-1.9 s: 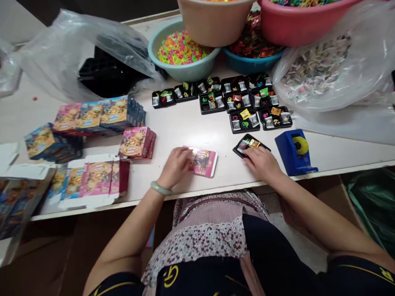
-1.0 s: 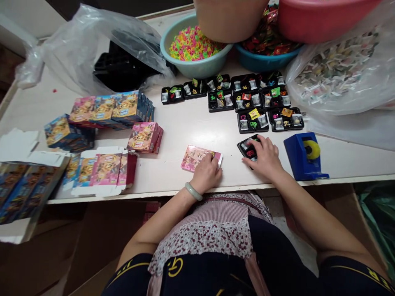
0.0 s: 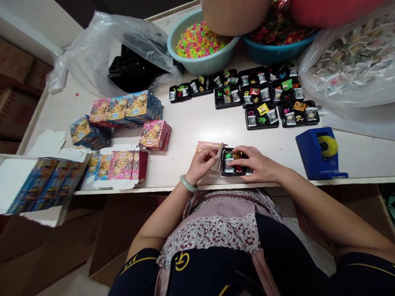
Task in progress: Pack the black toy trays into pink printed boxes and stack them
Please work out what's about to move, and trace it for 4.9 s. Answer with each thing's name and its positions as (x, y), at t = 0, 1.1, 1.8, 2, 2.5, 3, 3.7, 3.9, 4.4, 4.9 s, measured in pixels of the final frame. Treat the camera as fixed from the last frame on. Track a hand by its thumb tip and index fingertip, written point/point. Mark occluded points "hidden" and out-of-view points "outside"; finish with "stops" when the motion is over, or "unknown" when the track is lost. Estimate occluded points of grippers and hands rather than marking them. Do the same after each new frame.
pink printed box: (208, 155) (217, 150) (228, 169) (228, 171) (227, 171) (226, 172) (235, 158) (235, 159) (243, 164) (239, 165)
black toy tray: (235, 161) (243, 158) hidden hidden hidden hidden hidden hidden hidden hidden
left hand: (218, 158)/(215, 161) (235, 156)/(232, 160) (214, 163)/(208, 149) (215, 163)/(215, 156) (221, 167)/(221, 164) (217, 173)/(221, 168) (227, 157)/(225, 151) (227, 158)/(224, 151) (235, 166)/(234, 161) (235, 165)/(243, 156)
right hand: (242, 174)/(229, 166) (244, 165)/(241, 165) (235, 160)/(231, 155) (241, 160)/(239, 154) (236, 162)/(237, 161) (238, 169)/(235, 168) (339, 167)/(336, 168) (338, 173)/(335, 175) (266, 177)/(260, 171) (240, 157)/(246, 142)

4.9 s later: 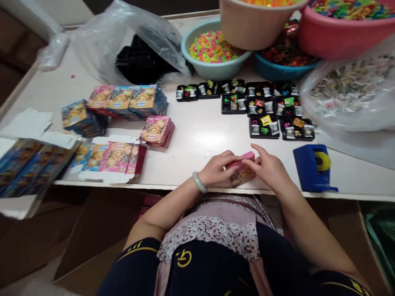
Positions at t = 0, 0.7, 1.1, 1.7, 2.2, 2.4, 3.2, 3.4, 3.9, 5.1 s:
pink printed box: (242, 169) (152, 129) stops
pink printed box: (117, 158) (117, 158) (106, 169) (214, 157) (216, 159) (221, 168) (198, 160) (204, 160) (220, 164) (226, 172)
left hand: (240, 169)/(248, 161) (122, 130)/(114, 127) (101, 161)/(98, 166) (208, 159)/(211, 150) (205, 159)/(208, 155) (211, 168)/(209, 149) (204, 175)/(202, 174) (208, 174)/(206, 174) (208, 161)/(205, 148) (220, 171)/(223, 167)
right hand: (244, 162)/(250, 148) (225, 177)/(223, 170) (211, 181)/(209, 174) (218, 156)/(221, 153) (224, 166)/(231, 161) (228, 171)/(236, 159) (203, 168)/(201, 160) (208, 166)/(207, 163) (232, 164)/(234, 157) (238, 169)/(236, 164)

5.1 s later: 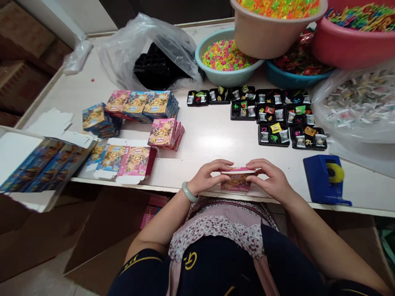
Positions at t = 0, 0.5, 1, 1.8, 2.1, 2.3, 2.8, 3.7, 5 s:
pink printed box: (236, 178) (235, 169) (264, 167) (266, 174) (263, 178) (261, 173) (218, 158) (221, 156) (217, 152)
black toy tray: (274, 134) (274, 134) (274, 134) (274, 134) (274, 134) (274, 134) (270, 134) (258, 140) (241, 161)
left hand: (230, 177)/(233, 173) (225, 163)/(223, 155) (251, 165)/(252, 158) (255, 171)/(257, 165) (256, 176)/(276, 165) (257, 168)/(265, 163) (205, 153)/(212, 149) (235, 168)/(234, 170) (232, 157)/(229, 159)
right hand: (248, 176)/(246, 170) (279, 173)/(280, 162) (355, 193)/(345, 193) (309, 199)/(304, 196) (267, 167)/(262, 153) (262, 167)/(265, 153) (267, 148)/(262, 145) (255, 150)/(252, 140) (236, 170)/(232, 159)

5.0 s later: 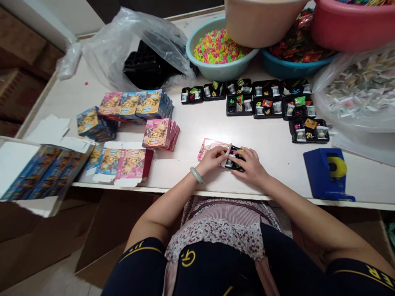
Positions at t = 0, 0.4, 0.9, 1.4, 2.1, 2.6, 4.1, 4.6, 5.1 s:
pink printed box: (212, 151) (213, 151) (217, 149) (217, 151) (231, 155) (232, 176) (239, 174) (248, 172) (246, 177)
black toy tray: (238, 159) (238, 158) (239, 159) (243, 162) (249, 164) hidden hidden hidden hidden
left hand: (228, 156)/(225, 158) (228, 155)/(225, 157) (233, 156)/(228, 159) (235, 157)/(231, 160) (250, 163)/(247, 165) (226, 171)/(218, 153) (230, 167)/(229, 163) (239, 169)/(240, 164) (241, 174)/(243, 169)
right hand: (233, 168)/(228, 158) (232, 168)/(231, 161) (231, 168)/(230, 156) (245, 169)/(240, 162) (248, 167)/(250, 167) (240, 168)/(235, 162) (290, 178)/(289, 166) unknown

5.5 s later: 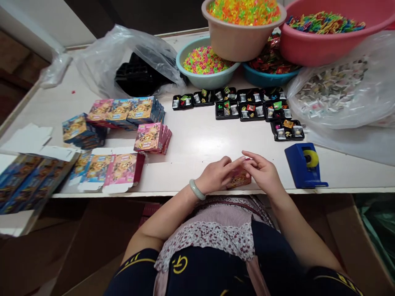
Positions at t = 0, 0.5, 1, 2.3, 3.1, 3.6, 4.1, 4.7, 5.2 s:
pink printed box: (238, 175) (233, 168) (235, 169) (167, 157) (139, 138) stops
pink printed box: (122, 169) (122, 169) (122, 169) (122, 169) (100, 182) (146, 168) (208, 157) (207, 156) (217, 172)
left hand: (231, 174)/(243, 159) (230, 172)/(233, 156) (229, 174)/(238, 164) (160, 139)/(166, 138) (114, 175)/(106, 183) (129, 166)/(133, 160) (202, 158)/(208, 154) (200, 160)/(202, 153) (209, 164)/(206, 158)
right hand: (240, 162)/(239, 152) (241, 168)/(245, 158) (236, 167)/(241, 159) (225, 174)/(225, 160) (210, 177)/(209, 173) (180, 164)/(173, 157) (209, 157)/(210, 161) (217, 159)/(219, 155) (227, 165)/(224, 158)

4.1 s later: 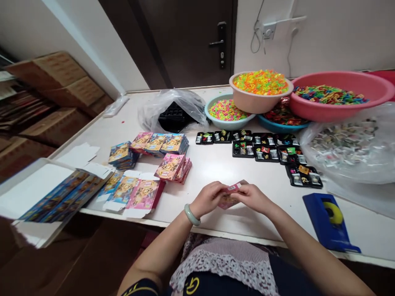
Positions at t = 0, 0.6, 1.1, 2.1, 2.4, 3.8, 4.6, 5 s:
pink printed box: (231, 194) (229, 192) (238, 210) (240, 206) (237, 209) (267, 204) (252, 199) (219, 188)
left hand: (226, 194)/(231, 190) (223, 194)/(224, 188) (230, 200)/(227, 192) (232, 199)/(234, 195) (231, 201)/(234, 198) (255, 201)/(254, 193) (247, 191)/(254, 182) (203, 184)/(211, 183)
right hand: (232, 193)/(232, 197) (239, 196)/(240, 192) (248, 204)/(245, 196) (248, 194)/(248, 195) (248, 203)/(247, 202) (350, 249)/(348, 253) (259, 203)/(260, 198) (247, 160)/(244, 159)

